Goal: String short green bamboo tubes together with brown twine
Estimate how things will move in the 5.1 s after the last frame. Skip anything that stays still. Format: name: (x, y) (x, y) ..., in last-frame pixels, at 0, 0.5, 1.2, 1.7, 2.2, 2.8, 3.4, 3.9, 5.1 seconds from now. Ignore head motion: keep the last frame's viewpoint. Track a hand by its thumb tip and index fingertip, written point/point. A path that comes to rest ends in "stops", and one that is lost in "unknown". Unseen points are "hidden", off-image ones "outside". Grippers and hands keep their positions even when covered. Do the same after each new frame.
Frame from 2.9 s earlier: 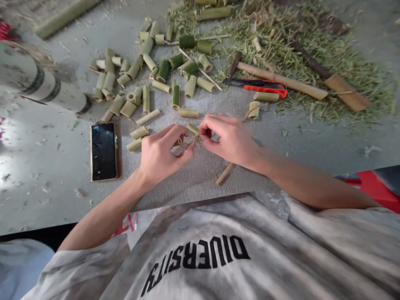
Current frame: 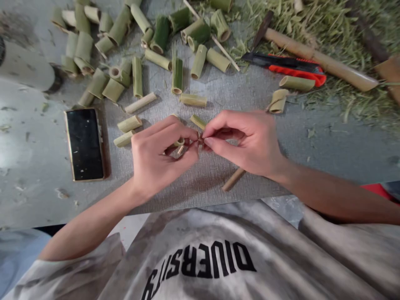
short pale green bamboo tube: (177, 146) (175, 145) (175, 146) (171, 139) (175, 144) (173, 142) (171, 143) (174, 137) (172, 139)
length of brown twine: (201, 140) (201, 142) (202, 143) (200, 140) (202, 141) (200, 138) (203, 135) stops
left hand: (191, 140)/(198, 147) (189, 144)/(195, 149) (191, 144)/(197, 150) (189, 138)/(190, 146) (193, 143)/(196, 148) (194, 140)/(194, 146) (203, 130)/(198, 148) (206, 137)/(200, 139) (200, 133)/(198, 142)
right hand: (204, 139)/(207, 147) (208, 140)/(206, 152) (207, 140)/(205, 151) (211, 139)/(209, 152) (212, 135)/(207, 150) (207, 137)/(205, 148) (206, 132)/(210, 142) (196, 149)/(207, 137) (211, 129)/(201, 137)

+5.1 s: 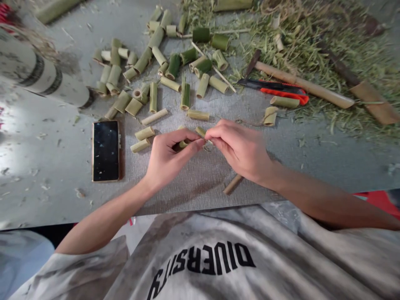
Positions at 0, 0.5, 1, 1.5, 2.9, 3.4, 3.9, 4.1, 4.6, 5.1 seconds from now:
short pale green bamboo tube: (181, 145) (182, 144) (183, 146) (185, 150) (184, 151) (190, 143) (191, 146) (194, 144) (199, 147) (200, 149)
left hand: (204, 141)/(203, 149) (204, 143)/(201, 148) (204, 141)/(203, 152) (202, 147)/(203, 149) (203, 147)/(204, 152) (196, 125)/(198, 131) (192, 133)/(206, 133) (194, 136)/(209, 126) (199, 139)/(211, 130) (201, 141)/(211, 130)
right hand: (213, 137)/(205, 144) (210, 142)/(209, 149) (210, 142)/(211, 150) (210, 142)/(220, 155) (207, 141)/(226, 158) (212, 138)/(228, 156) (208, 143)/(222, 159) (208, 141)/(221, 158) (207, 142)/(220, 158) (206, 144)/(224, 159)

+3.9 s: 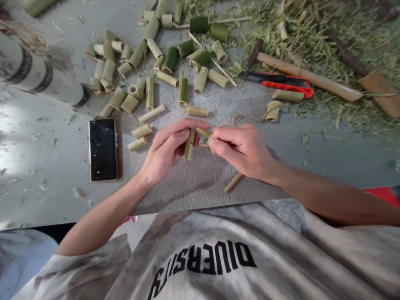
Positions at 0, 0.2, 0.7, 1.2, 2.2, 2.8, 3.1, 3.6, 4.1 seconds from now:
short pale green bamboo tube: (190, 144) (193, 142) (198, 145) (199, 147) (196, 143) (198, 146) (199, 148) (194, 144) (196, 148)
left hand: (190, 130)/(205, 130) (192, 133)/(208, 123) (198, 136)/(211, 127) (199, 138)/(211, 126) (200, 133)/(202, 120) (204, 136)/(204, 123) (206, 138)/(206, 124) (199, 130)/(200, 123) (202, 133)/(201, 133)
right hand: (207, 140)/(222, 157) (207, 139)/(221, 156) (206, 140)/(220, 157) (205, 142)/(224, 157) (211, 135)/(210, 144) (207, 141)/(211, 149) (205, 143)/(213, 153) (207, 141)/(205, 146) (205, 141)/(209, 150)

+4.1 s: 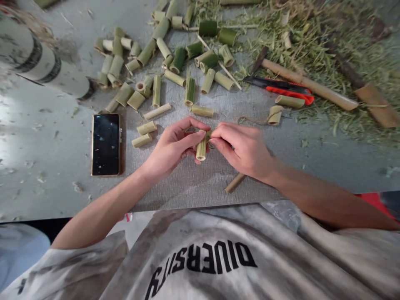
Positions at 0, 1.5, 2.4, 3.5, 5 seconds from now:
short pale green bamboo tube: (202, 147) (204, 145) (205, 148) (209, 152) (204, 149)
length of brown twine: (209, 139) (213, 143) (213, 142) (214, 147) (214, 145)
left hand: (209, 132)/(207, 132) (208, 129)/(204, 135) (209, 128)/(204, 133) (212, 134)/(207, 131) (204, 138)/(201, 125)
right hand: (211, 140)/(214, 149) (213, 140)/(218, 151) (212, 142)/(215, 149) (213, 145)/(220, 157) (215, 143)/(219, 153)

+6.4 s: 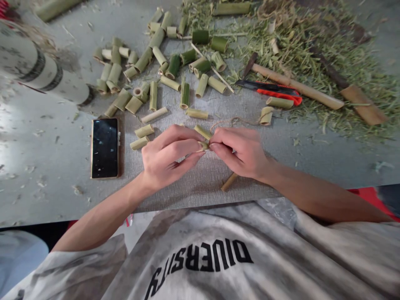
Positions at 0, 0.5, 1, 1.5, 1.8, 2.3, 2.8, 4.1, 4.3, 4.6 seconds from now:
short pale green bamboo tube: (202, 146) (200, 149) (198, 142) (200, 142) (201, 143) (199, 147) (199, 152) (202, 134) (202, 135) (201, 141)
length of brown twine: (209, 146) (209, 146) (208, 144) (208, 148) (208, 148) (210, 151) (215, 152) (184, 127) (178, 126) (177, 129)
left hand: (203, 150)/(201, 153) (205, 152)/(204, 146) (207, 152)/(192, 140) (193, 146)/(196, 140) (195, 147)/(199, 145) (195, 153)/(189, 151) (188, 158)/(186, 159) (162, 113)/(160, 120) (145, 97)/(148, 108) (113, 80)/(106, 84)
right hand: (210, 143)/(213, 153) (209, 145)/(215, 155) (208, 145)/(212, 151) (207, 148)/(214, 155) (207, 148)/(213, 157) (207, 147)/(217, 155) (206, 155)/(212, 155) (209, 141)/(209, 135) (208, 140)/(210, 133) (206, 146)/(206, 140)

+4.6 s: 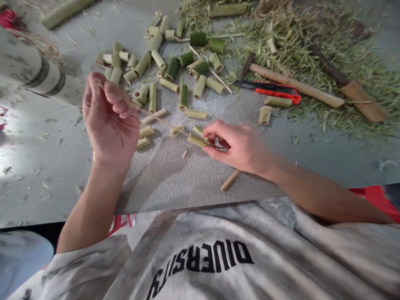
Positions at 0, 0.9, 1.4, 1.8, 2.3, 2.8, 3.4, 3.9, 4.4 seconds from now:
short pale green bamboo tube: (199, 142) (198, 147) stops
length of brown twine: (175, 130) (174, 142) (174, 131) (184, 141) (188, 135) (187, 131) stops
left hand: (111, 84)/(105, 88) (143, 99)/(148, 103) (158, 110)/(148, 99) (188, 133)/(179, 118) (191, 135)/(195, 140) (187, 125)/(184, 126) (188, 125)/(185, 125) (189, 128)/(186, 127) (193, 129)/(188, 127)
right hand: (205, 146)/(204, 140) (203, 147)/(204, 144) (199, 153)/(204, 145) (196, 130)/(177, 129) (195, 120)/(196, 125) (190, 127)/(191, 135) (194, 125)/(194, 136) stops

